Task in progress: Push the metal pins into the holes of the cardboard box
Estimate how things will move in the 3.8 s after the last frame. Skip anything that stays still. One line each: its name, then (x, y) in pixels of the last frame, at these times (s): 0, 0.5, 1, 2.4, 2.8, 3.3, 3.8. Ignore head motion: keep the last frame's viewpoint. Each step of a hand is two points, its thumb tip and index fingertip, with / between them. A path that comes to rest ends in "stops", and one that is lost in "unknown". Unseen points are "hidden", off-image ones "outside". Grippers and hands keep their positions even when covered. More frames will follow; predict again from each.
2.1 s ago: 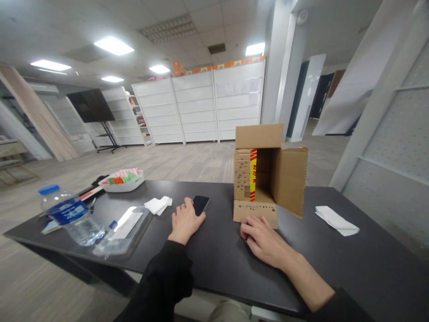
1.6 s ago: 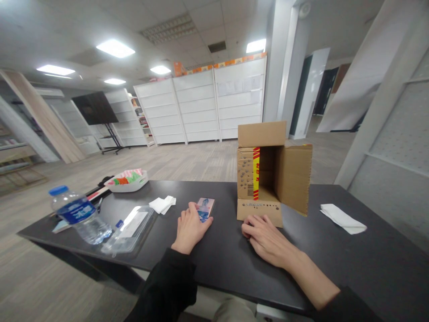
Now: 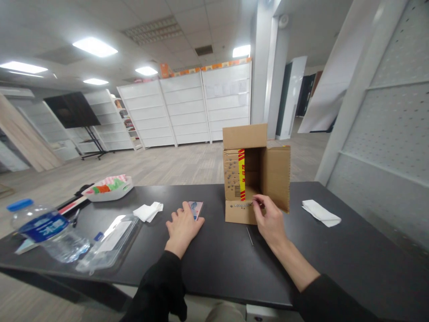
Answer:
left hand: (199, 218)/(188, 210) (195, 214)/(186, 206) (218, 189)/(215, 184) (226, 199)/(224, 193) (225, 200)/(224, 195) (221, 200)/(222, 197) (218, 211)/(219, 208)
right hand: (256, 203)/(253, 199) (255, 204)/(251, 200) (252, 206)/(245, 203) (252, 206)/(248, 207) (255, 210)/(249, 207) (255, 237)/(250, 235) (263, 239)/(260, 238)

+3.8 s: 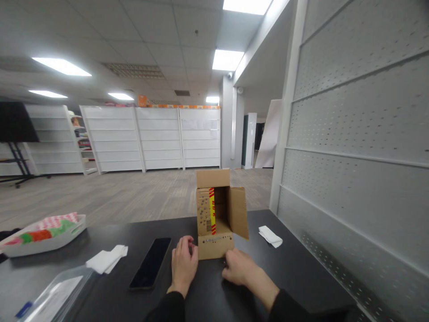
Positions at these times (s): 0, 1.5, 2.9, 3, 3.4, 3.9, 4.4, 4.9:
left hand: (192, 247)/(193, 243) (194, 254)/(198, 251) (194, 256)/(197, 253) (195, 256)/(198, 252) (196, 256)/(199, 251) (195, 260)/(199, 256) (192, 264)/(196, 261) (192, 265)/(196, 261)
right hand: (231, 269)/(228, 269) (229, 240)/(224, 239) (226, 239)/(222, 238) (226, 240)/(222, 240) (226, 242)/(222, 242) (232, 259)/(227, 256) (241, 262)/(236, 262) (240, 263)/(236, 265)

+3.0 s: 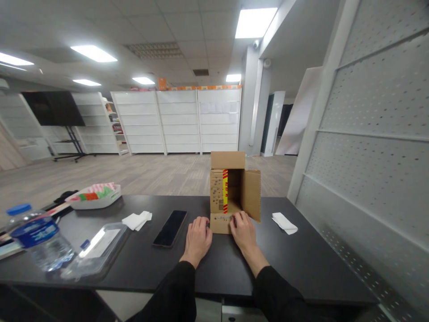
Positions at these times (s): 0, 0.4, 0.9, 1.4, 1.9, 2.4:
left hand: (205, 229)/(209, 226) (206, 229)/(210, 225) (205, 232)/(209, 229) (203, 235)/(206, 232) (203, 235)/(207, 233) (205, 237)/(209, 236)
right hand: (235, 219)/(232, 219) (236, 221)/(232, 220) (240, 236)/(236, 233) (248, 240)/(244, 239) (247, 241)/(243, 242) (247, 242)/(243, 243)

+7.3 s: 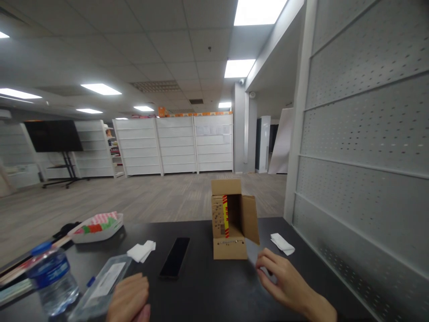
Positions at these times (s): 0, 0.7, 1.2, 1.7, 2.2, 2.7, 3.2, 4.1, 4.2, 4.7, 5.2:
right hand: (262, 269)/(258, 273) (244, 254)/(241, 254) (242, 248)/(237, 242) (242, 253)/(235, 244) (241, 254)/(234, 244) (240, 255)/(235, 252) stops

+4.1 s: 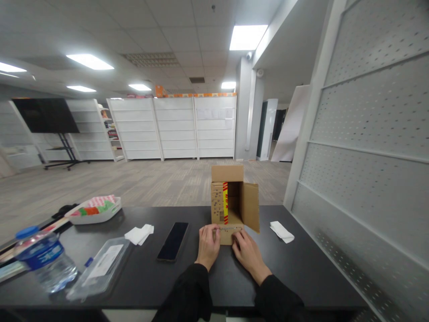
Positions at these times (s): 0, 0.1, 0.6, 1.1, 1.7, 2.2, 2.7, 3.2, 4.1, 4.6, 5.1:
left hand: (217, 231)/(219, 230) (217, 232)/(219, 231) (221, 237)/(222, 236) (224, 247)/(230, 249) (225, 247)/(230, 249) (225, 247)/(228, 248) (221, 244)/(225, 237) (221, 243)/(227, 236) (221, 236)/(226, 230) (220, 233)/(225, 229) (220, 231)/(225, 227)
right hand: (237, 241)/(233, 240) (238, 241)/(233, 240) (238, 242)/(233, 240) (237, 241)/(234, 241) (234, 244)/(230, 244) (233, 245)/(232, 248) stops

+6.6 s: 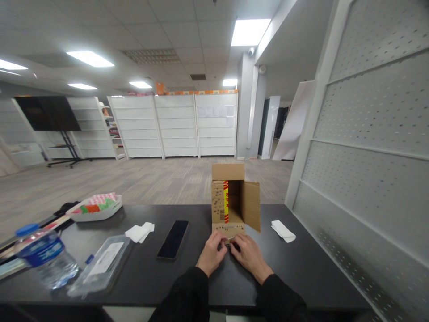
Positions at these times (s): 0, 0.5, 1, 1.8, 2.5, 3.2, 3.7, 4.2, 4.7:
left hand: (222, 243)/(227, 242) (223, 245)/(229, 246) (226, 248)/(230, 250) (226, 247)/(230, 249) (220, 242)/(225, 234) (219, 237)/(225, 228) (219, 236)/(226, 225) (220, 235)/(227, 228) (221, 235)/(227, 230)

